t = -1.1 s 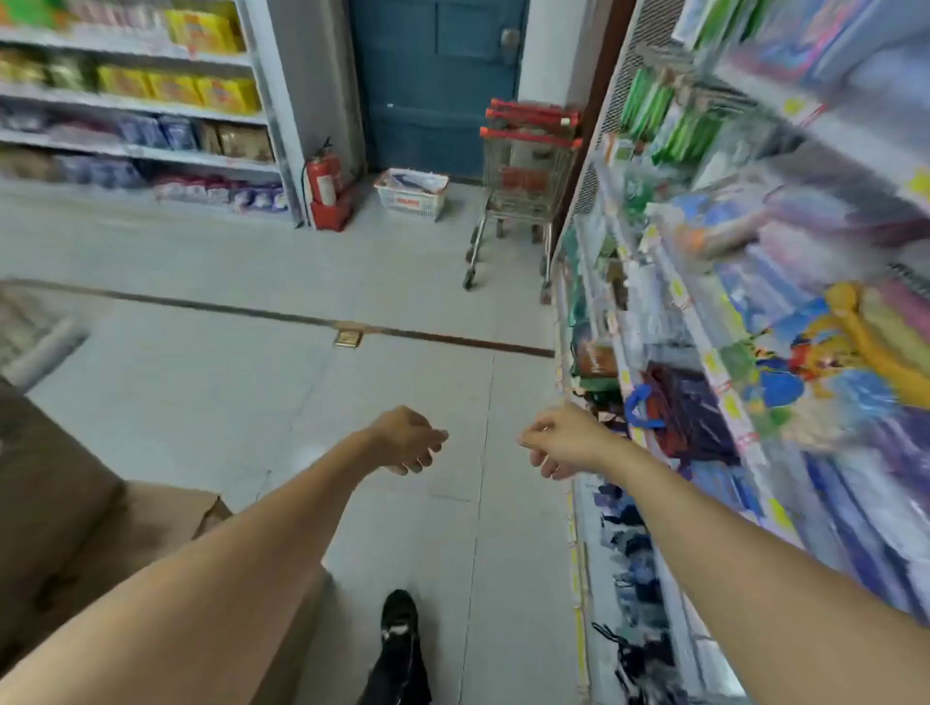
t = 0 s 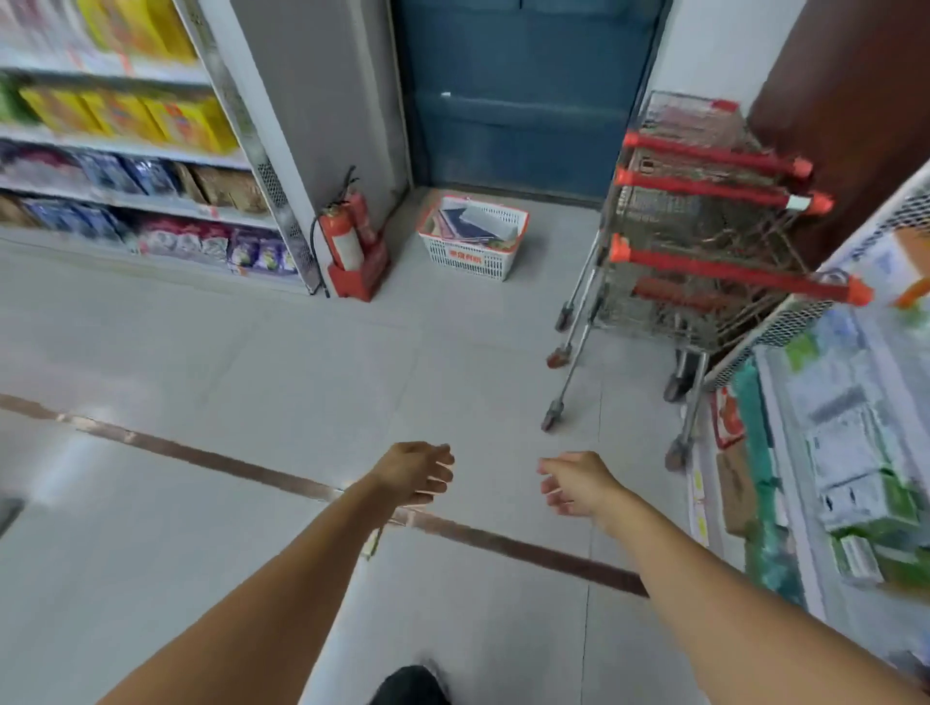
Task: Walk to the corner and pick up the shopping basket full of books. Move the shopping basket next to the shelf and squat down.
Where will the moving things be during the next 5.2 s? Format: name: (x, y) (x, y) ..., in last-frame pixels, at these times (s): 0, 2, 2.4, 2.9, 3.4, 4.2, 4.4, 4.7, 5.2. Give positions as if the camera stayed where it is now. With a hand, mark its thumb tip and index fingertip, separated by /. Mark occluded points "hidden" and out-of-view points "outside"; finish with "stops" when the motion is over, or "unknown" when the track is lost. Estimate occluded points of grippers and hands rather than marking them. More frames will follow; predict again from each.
white shopping basket with orange handles: (472, 238) (476, 232) (479, 219) (487, 191) (479, 250) (515, 477) (532, 580) outside outside
left hand: (449, 447)/(452, 465) (437, 209)/(434, 218) (439, 201)/(436, 203) (471, 156)/(463, 160) (509, 210)/(498, 210) (636, 465)/(626, 449) (674, 583)/(664, 562) outside outside
right hand: (540, 470)/(541, 476) (518, 234)/(518, 234) (523, 220)/(523, 219) (522, 215)/(519, 212) (476, 297)/(467, 292) (421, 539)/(410, 523) (420, 655)/(410, 636) outside outside

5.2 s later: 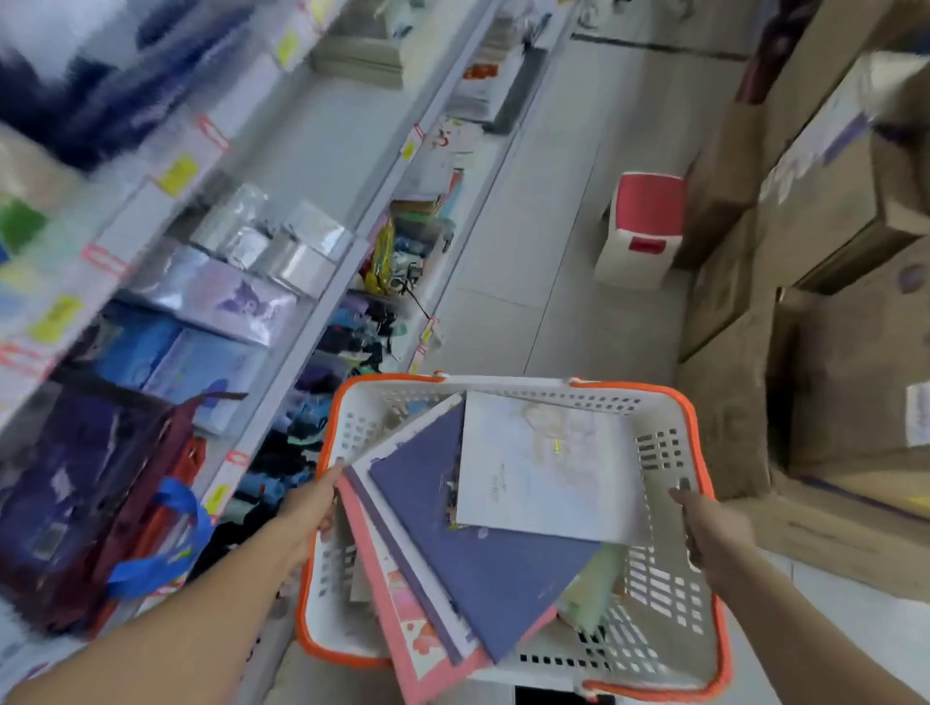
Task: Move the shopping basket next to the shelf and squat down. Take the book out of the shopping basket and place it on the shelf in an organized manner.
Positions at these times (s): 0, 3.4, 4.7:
white shopping basket with orange handles: (511, 535) (522, 287) (528, 272)
pale notebook with castle illustration: (552, 470) (552, 470) (513, 258)
left hand: (344, 463)/(335, 495) (505, 357)/(516, 361) (514, 272)/(514, 287)
right hand: (671, 500)/(689, 522) (515, 233)/(519, 232) (510, 258)/(492, 265)

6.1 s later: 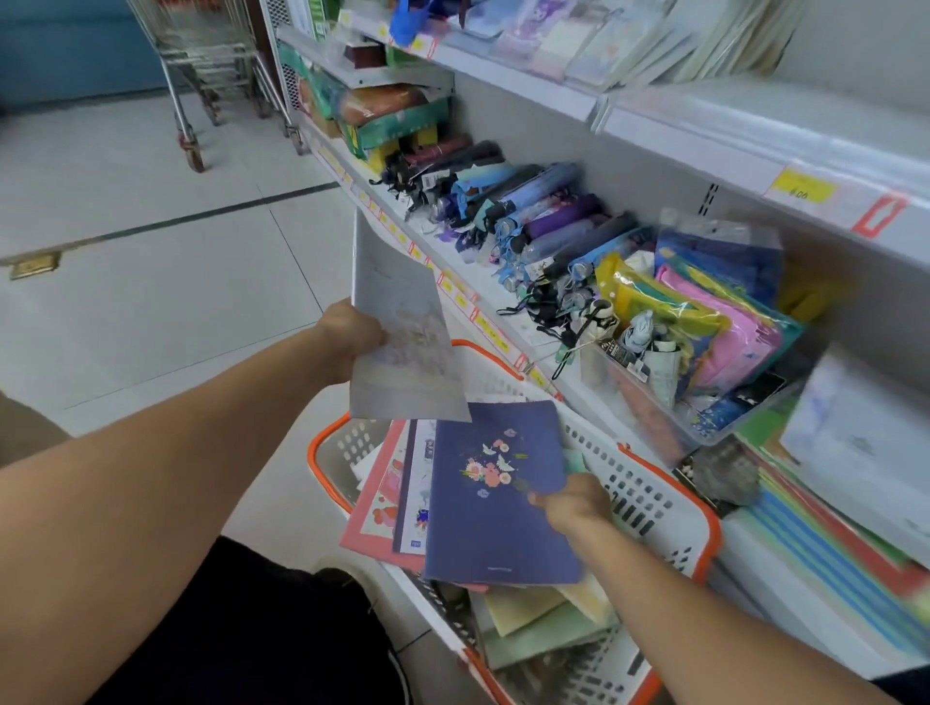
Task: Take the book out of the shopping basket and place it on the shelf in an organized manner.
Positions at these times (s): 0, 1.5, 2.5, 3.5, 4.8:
navy notebook with flowers: (498, 491) (829, 92) (791, 81) (822, 51) (822, 51)
white notebook with purple spine and doodles: (416, 491) (416, 491) (416, 491) (416, 491) (396, 344)
pink notebook with rabbit cartoons: (381, 501) (381, 501) (381, 501) (381, 501) (434, 495)
left hand: (380, 346)/(394, 319) (699, 25)/(693, 42) (609, 113)/(607, 126) (466, 332)/(459, 347) (368, 365)/(372, 347)
right hand: (520, 493)/(540, 494) (873, 105)/(857, 83) (774, 103)/(825, 102) (578, 221)/(592, 241) (440, 502)/(504, 494)

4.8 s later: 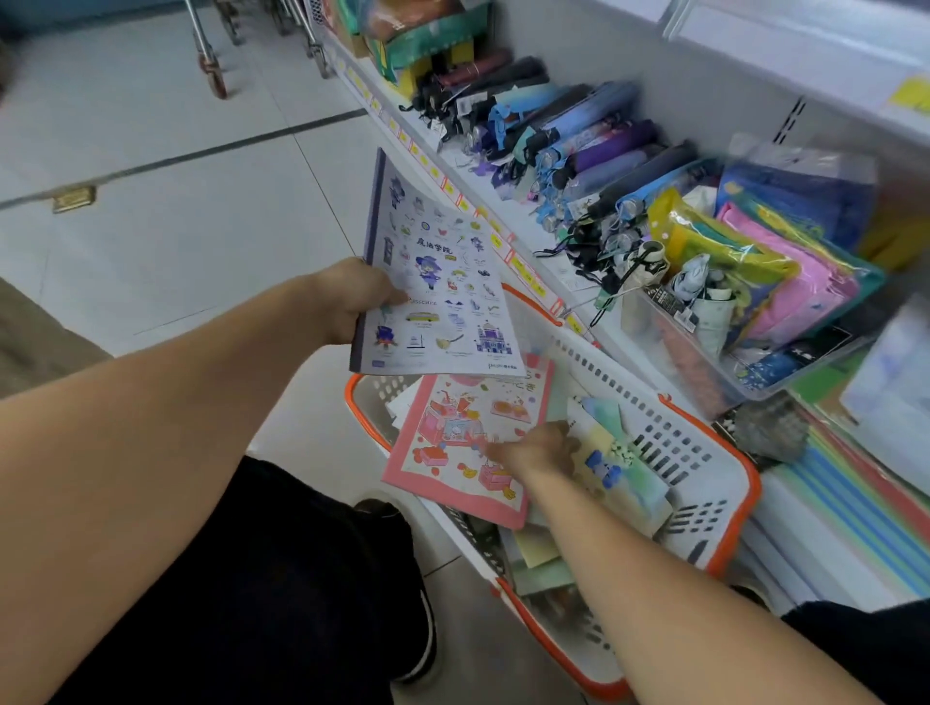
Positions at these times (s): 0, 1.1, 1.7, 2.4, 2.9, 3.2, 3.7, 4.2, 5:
white notebook with purple spine and doodles: (436, 283) (515, 197) (692, 244) hidden hidden hidden hidden hidden hidden
pink notebook with rabbit cartoons: (469, 436) (639, 229) (793, 63) outside outside outside outside stops
green notebook with man in dark coat: hidden (751, 199) (751, 199) (751, 199) (751, 199) (751, 199) (751, 199) (505, 424) (509, 284)
left hand: (406, 305)/(410, 286) (549, 222)/(567, 239) (693, 127)/(703, 33) outside outside outside/(814, 12) (663, 130)/(661, 147) (469, 428)/(438, 430) (449, 302)/(441, 277)
right hand: (475, 443)/(537, 439) (700, 245)/(683, 232) (876, 114)/(837, 97) outside (902, 24)/outside (920, 1)/outside outside (534, 438)/(557, 450) (578, 456)/(596, 425)

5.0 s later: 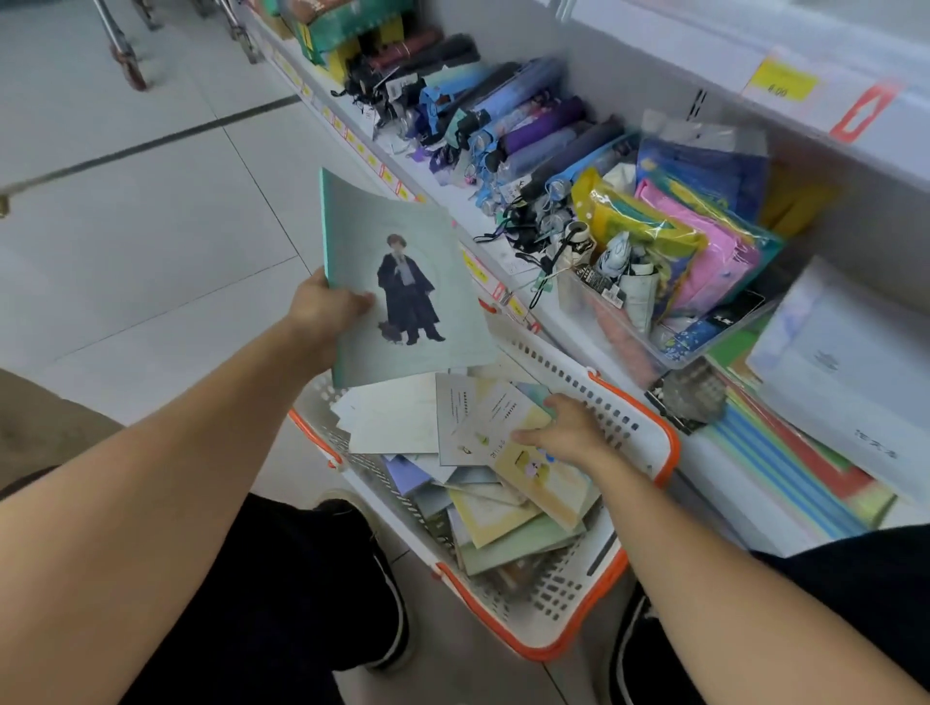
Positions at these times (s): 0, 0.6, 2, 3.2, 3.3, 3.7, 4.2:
green notebook with man in dark coat: (404, 288) hidden outside hidden hidden hidden hidden
small pastel notebook with bears: (497, 433) hidden hidden (490, 424) (489, 424) (485, 420) (458, 345)
small plain cream notebook: (395, 416) (395, 416) (395, 416) (392, 390) (390, 391) (362, 416) (362, 416)
left hand: (368, 304)/(360, 278) outside (525, 11)/(530, 44) (413, 403)/(383, 391) (414, 407)/(385, 403) (463, 345)/(451, 385) (413, 368)/(429, 354)
right hand: (512, 440)/(531, 407) outside outside (505, 466)/(535, 458) (487, 480)/(533, 432) (551, 439)/(541, 432) (515, 364)/(516, 323)

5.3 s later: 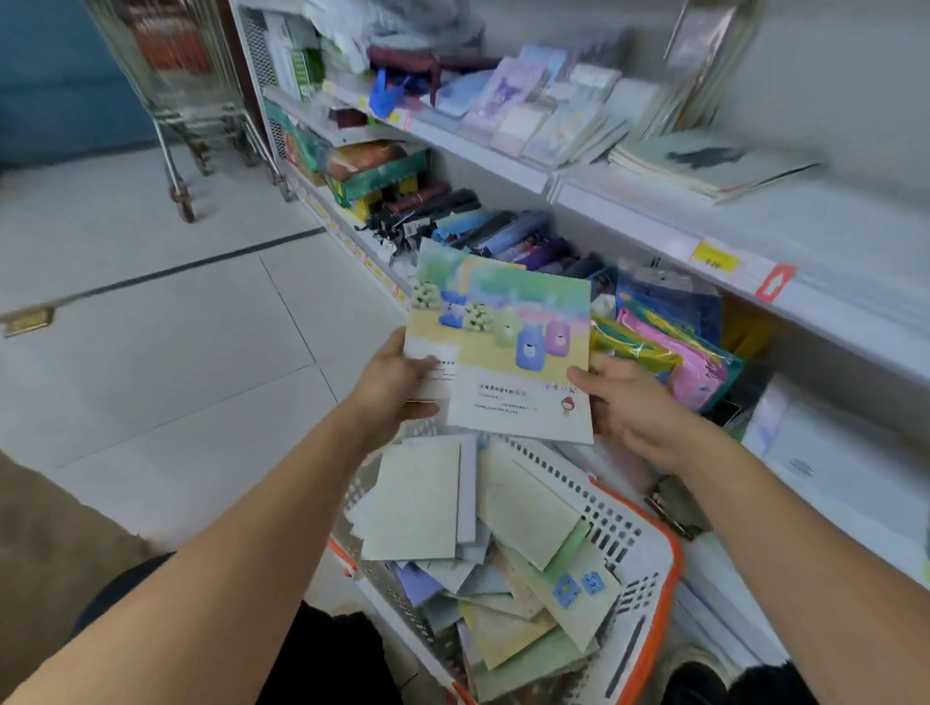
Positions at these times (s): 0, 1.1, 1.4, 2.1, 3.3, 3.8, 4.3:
small pastel notebook with bears: (437, 313) (707, 156) (689, 147) hidden hidden hidden hidden
small pastel notebook with bears: (523, 353) (714, 150) (693, 144) (721, 152) stops
small plain cream notebook: (413, 499) (413, 499) (413, 499) (413, 499) (364, 404) (428, 369) (649, 240)
small lavender-white notebook: (466, 487) (466, 487) (466, 487) (466, 487) (444, 484) (490, 319) (615, 200)
left hand: (433, 361)/(438, 336) (592, 153)/(590, 175) (561, 168)/(560, 184) (458, 369)/(456, 377) (336, 414)/(342, 398) (422, 372)/(434, 360) (575, 222)/(580, 190)
right hand: (567, 372)/(552, 364) (721, 167)/(723, 156) (679, 147)/(708, 165) (585, 226)/(592, 246) (470, 498)/(473, 502) (544, 338)/(534, 341) (653, 239)/(642, 223)

